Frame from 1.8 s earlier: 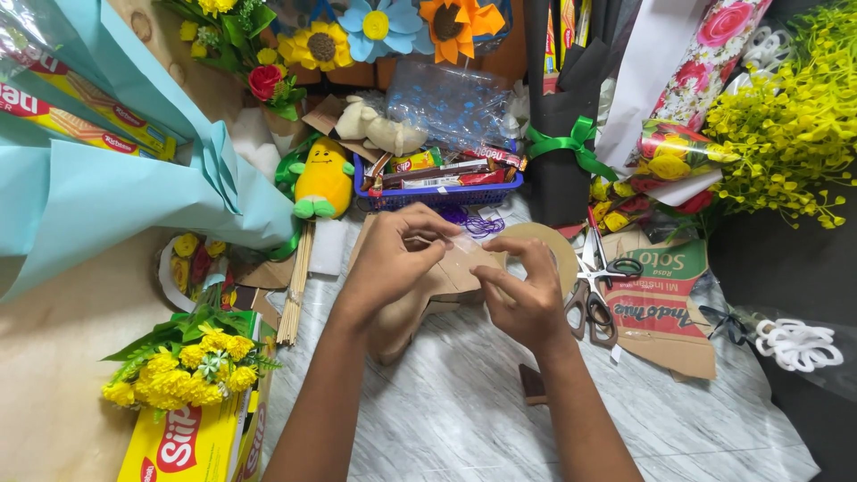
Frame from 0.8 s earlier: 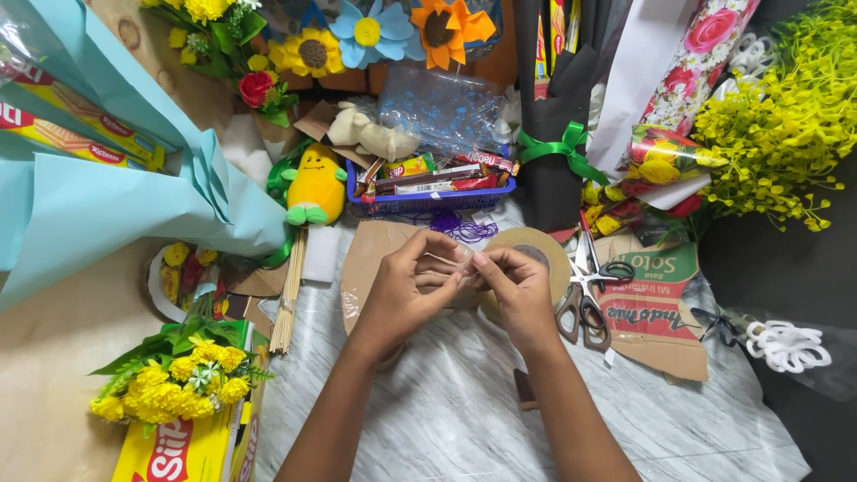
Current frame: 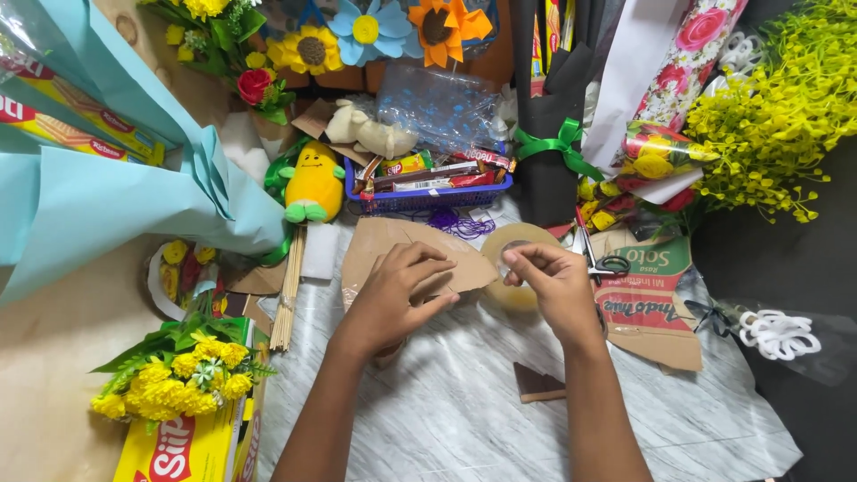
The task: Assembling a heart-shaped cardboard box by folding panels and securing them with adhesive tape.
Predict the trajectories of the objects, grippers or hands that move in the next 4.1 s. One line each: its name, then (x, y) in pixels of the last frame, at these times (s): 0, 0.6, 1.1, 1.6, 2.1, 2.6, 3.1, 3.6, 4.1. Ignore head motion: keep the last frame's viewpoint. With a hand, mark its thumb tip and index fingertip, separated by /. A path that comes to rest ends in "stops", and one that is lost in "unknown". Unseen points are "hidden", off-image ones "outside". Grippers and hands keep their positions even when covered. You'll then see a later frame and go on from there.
small strip of clear tape: (509, 260) (471, 292) (464, 288) stops
left hand: (454, 298)/(456, 269) (439, 303)/(455, 269) (439, 305)/(456, 279) (439, 303)/(455, 289) (438, 301)/(452, 290) (436, 301)/(452, 289) (436, 300)/(453, 287) (437, 300)/(455, 287) (420, 296)/(448, 280)
right hand: (507, 255)/(503, 258) (470, 289)/(484, 241) (463, 282)/(469, 249) (461, 284)/(468, 252) (464, 283)/(471, 257) (465, 278)/(479, 254) (470, 277)/(484, 252) (469, 275)/(483, 254) (490, 277)/(484, 277)

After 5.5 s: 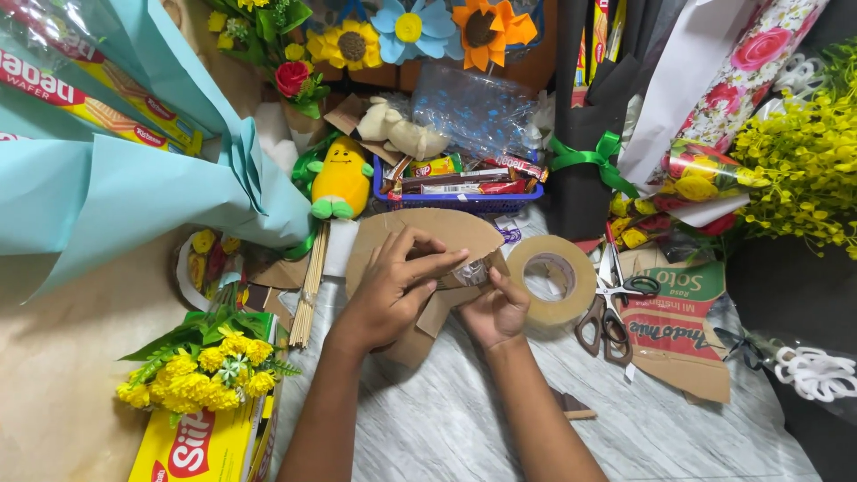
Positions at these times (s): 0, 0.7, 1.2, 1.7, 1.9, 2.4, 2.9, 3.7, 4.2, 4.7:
left hand: (433, 284)/(465, 257) (442, 287)/(471, 262) (434, 288)/(476, 265) (437, 289)/(475, 263) (453, 296)/(478, 264) (458, 301)/(487, 269) (446, 294)/(479, 265) (463, 309)/(490, 268) (462, 308)/(484, 269) (465, 308)/(486, 274)
right hand: (493, 265)/(479, 237) (474, 286)/(477, 242) (472, 284)/(482, 240) (471, 282)/(487, 243) (473, 280)/(488, 239) (476, 284)/(483, 239) (480, 288)/(484, 241) stops

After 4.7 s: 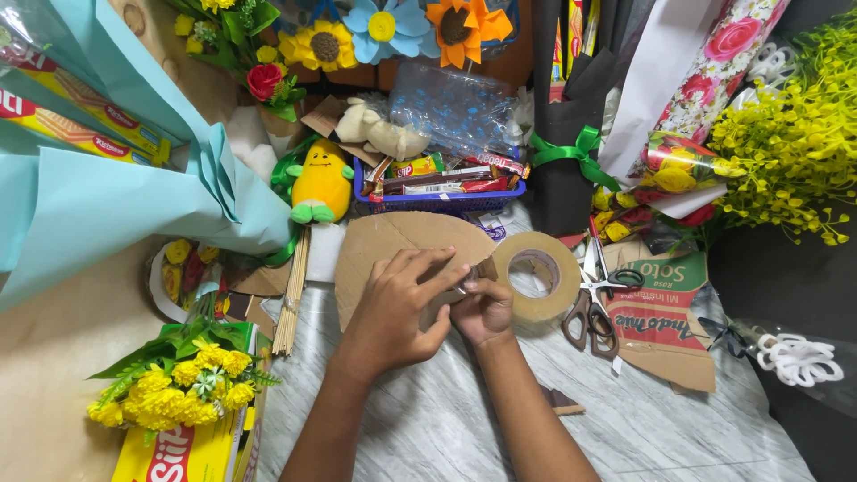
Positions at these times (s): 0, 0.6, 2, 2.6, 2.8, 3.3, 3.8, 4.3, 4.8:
heart-shaped cardboard box: (408, 273) (406, 272) (406, 271) (406, 271) (407, 271) (407, 270) (408, 270) (431, 283) (426, 276)
left hand: (447, 310)/(467, 275) (469, 271)/(463, 272) (457, 282)/(460, 276) (454, 288)/(457, 274) (447, 292)/(457, 276) (455, 278)/(460, 274) (453, 271)/(460, 263) (433, 285)/(425, 212) (458, 344)/(401, 205)
right hand: (471, 283)/(462, 247) (470, 285)/(462, 259) (464, 286)/(466, 238) (472, 275)/(464, 249) (469, 265)/(462, 254) (469, 269)/(466, 239) (461, 269)/(465, 236) (471, 271)/(469, 234) (424, 262)/(423, 230)

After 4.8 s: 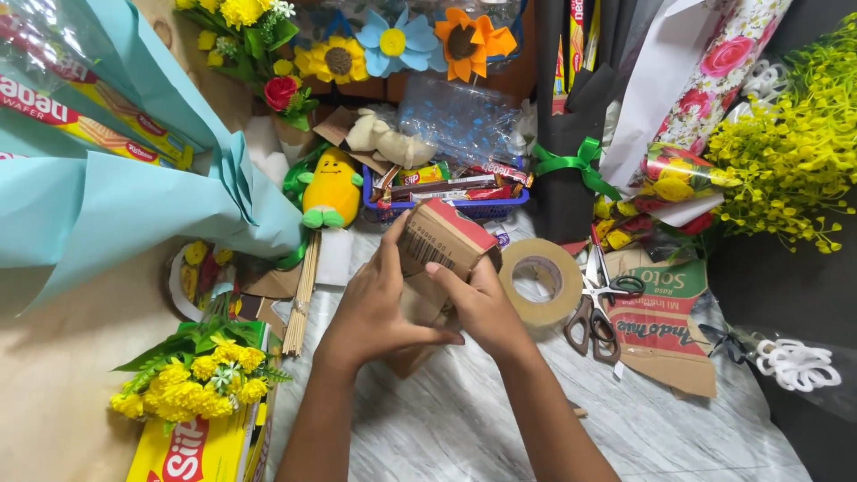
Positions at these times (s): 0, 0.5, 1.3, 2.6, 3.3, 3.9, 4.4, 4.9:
heart-shaped cardboard box: (431, 278) (412, 270) (499, 227) (485, 254) (491, 258) (500, 259) stops
left hand: (461, 344)/(408, 211) (395, 266)/(354, 197) (348, 245)/(383, 205) (456, 291)/(409, 212) (459, 297)/(415, 220) (458, 297)/(427, 222) (450, 306)/(421, 235) (465, 314)/(431, 233)
right hand: (429, 266)/(429, 235) (487, 262)/(499, 223) (549, 284)/(574, 233) (526, 233)/(478, 211) (519, 246)/(496, 214) (521, 244)/(500, 209) (524, 255)/(506, 225) (528, 256)/(503, 209)

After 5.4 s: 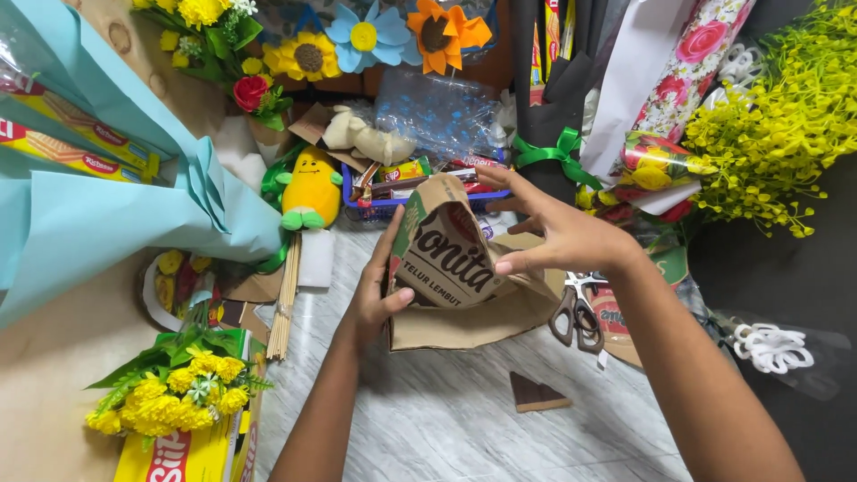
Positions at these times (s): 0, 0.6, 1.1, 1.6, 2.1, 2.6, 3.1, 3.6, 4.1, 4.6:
heart-shaped cardboard box: (465, 270) (437, 278) (417, 238) (413, 261) (423, 299) (414, 290) (406, 273) stops
left hand: (416, 299)/(404, 208) (378, 280)/(372, 214) (458, 317)/(447, 259) (408, 269)/(422, 256) (376, 269)/(379, 244) (363, 259)/(362, 224) (362, 248)/(364, 221) (347, 245)/(352, 220) (352, 250)/(355, 222) (321, 237)/(332, 202)
right hand: (491, 275)/(474, 163) (461, 265)/(477, 182) (441, 244)/(523, 203) (460, 283)/(493, 222) (476, 302)/(500, 238) (462, 285)/(484, 246) (430, 341)/(445, 266) (451, 295)/(497, 243) (442, 294)/(466, 254) (443, 287)/(453, 255)

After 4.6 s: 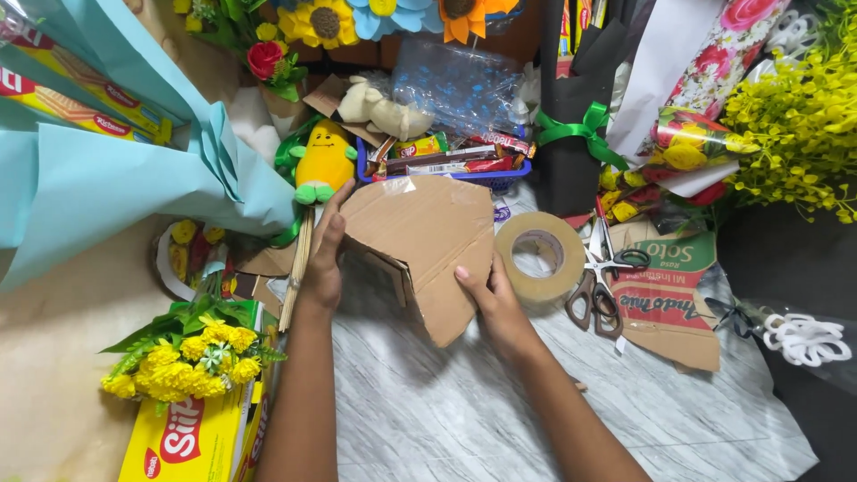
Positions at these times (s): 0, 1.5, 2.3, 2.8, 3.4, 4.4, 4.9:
heart-shaped cardboard box: (423, 248) (412, 247) (403, 235) stops
roll of clear packing tape: (538, 257) (543, 263) (535, 265) (526, 262) stops
left hand: (336, 211)/(348, 177) (361, 225)/(355, 204) (513, 279)/(499, 235) (503, 276)/(499, 246) (492, 249)/(491, 251) stops
right hand: (460, 267)/(471, 235) (550, 306)/(541, 274) (501, 275)/(521, 251) (497, 275)/(511, 252) (485, 285)/(504, 253) (485, 303)/(503, 258) (481, 305)/(504, 263)

